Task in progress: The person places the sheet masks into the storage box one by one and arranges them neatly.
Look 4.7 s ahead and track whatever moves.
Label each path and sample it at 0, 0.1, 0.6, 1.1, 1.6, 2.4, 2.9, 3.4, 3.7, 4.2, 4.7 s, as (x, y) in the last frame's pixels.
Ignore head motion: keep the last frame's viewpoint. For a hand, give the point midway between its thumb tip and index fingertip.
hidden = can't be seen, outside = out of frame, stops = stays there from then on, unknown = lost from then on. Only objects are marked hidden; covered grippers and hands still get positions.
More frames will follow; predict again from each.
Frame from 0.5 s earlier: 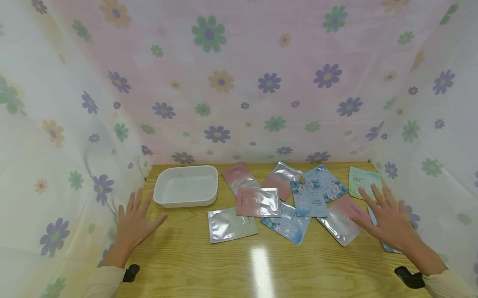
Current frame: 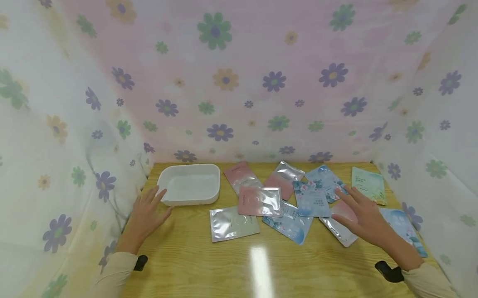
pink and silver sheet mask packet: (260, 201) (260, 201) (260, 201) (260, 201) (261, 201) (258, 202) (259, 201) (259, 200) (259, 195) (257, 182) (254, 179)
left hand: (172, 201) (174, 200) (180, 203) (182, 202) stops
right hand: (339, 205) (334, 205) (311, 204) (291, 200) (281, 194) (282, 196) (281, 194) (282, 192) (282, 186) (281, 175) (277, 171)

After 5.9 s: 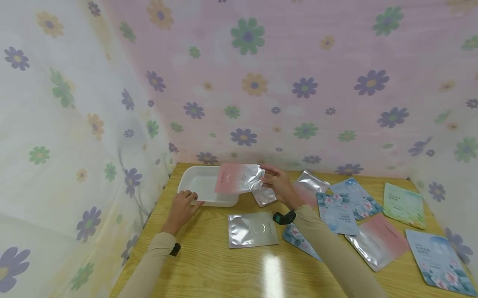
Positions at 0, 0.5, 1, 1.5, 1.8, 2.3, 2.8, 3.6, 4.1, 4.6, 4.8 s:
pink and silver sheet mask packet: (239, 179) (225, 178) (214, 181) (215, 188) stops
right hand: (265, 172) (249, 172) (235, 174) (232, 181) (234, 184) (241, 179) (265, 181) (280, 204) (280, 216) (276, 224) (277, 227)

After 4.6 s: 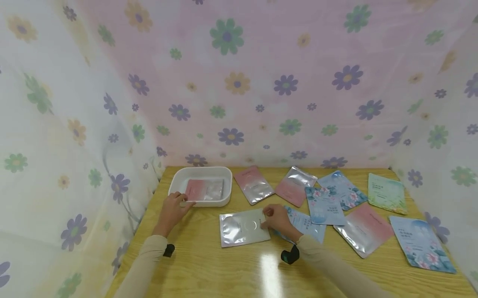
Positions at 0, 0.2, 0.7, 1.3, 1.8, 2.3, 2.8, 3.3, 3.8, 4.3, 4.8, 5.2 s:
pale green and silver sheet mask packet: (244, 227) (244, 227) (243, 228) (243, 234) (243, 224) (241, 209) (236, 196) (227, 187) (216, 179) (204, 179) (201, 185) (201, 188)
right hand: (266, 220) (267, 223) (267, 223) (265, 223) (267, 214) (267, 201) (262, 189) (254, 180) (241, 173) (229, 174) (222, 178) (223, 182)

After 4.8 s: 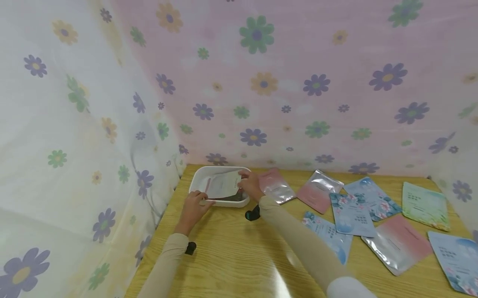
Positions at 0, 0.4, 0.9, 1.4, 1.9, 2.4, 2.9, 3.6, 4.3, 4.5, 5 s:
right hand: (243, 179) (243, 183) (248, 180) (269, 179) (298, 184) (327, 197) (350, 203) (374, 222) (380, 227) (378, 226) (375, 230)

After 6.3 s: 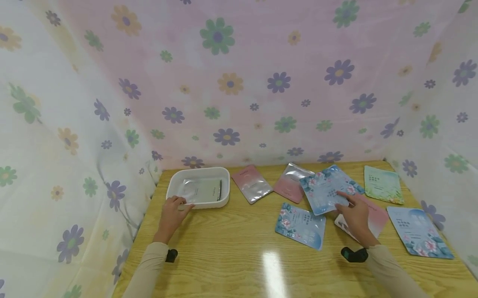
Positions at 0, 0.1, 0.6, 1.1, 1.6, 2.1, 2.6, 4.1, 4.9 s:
blue floral sheet mask packet: (323, 193) (321, 191) (308, 184) (280, 179) (253, 180) (228, 177) (208, 181) (198, 189) (197, 189)
right hand: (343, 198) (341, 196) (326, 186) (301, 178) (272, 176) (244, 171) (220, 173) (213, 184) (243, 178)

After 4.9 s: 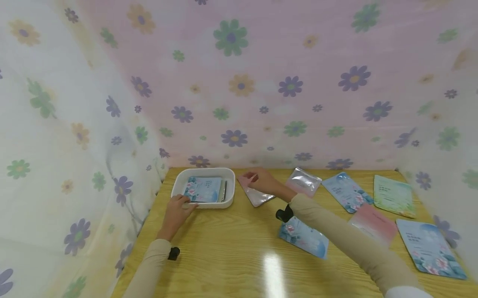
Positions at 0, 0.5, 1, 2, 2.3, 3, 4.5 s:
right hand: (249, 181) (279, 185) (311, 201) (337, 229) (335, 234) (328, 236) (324, 237)

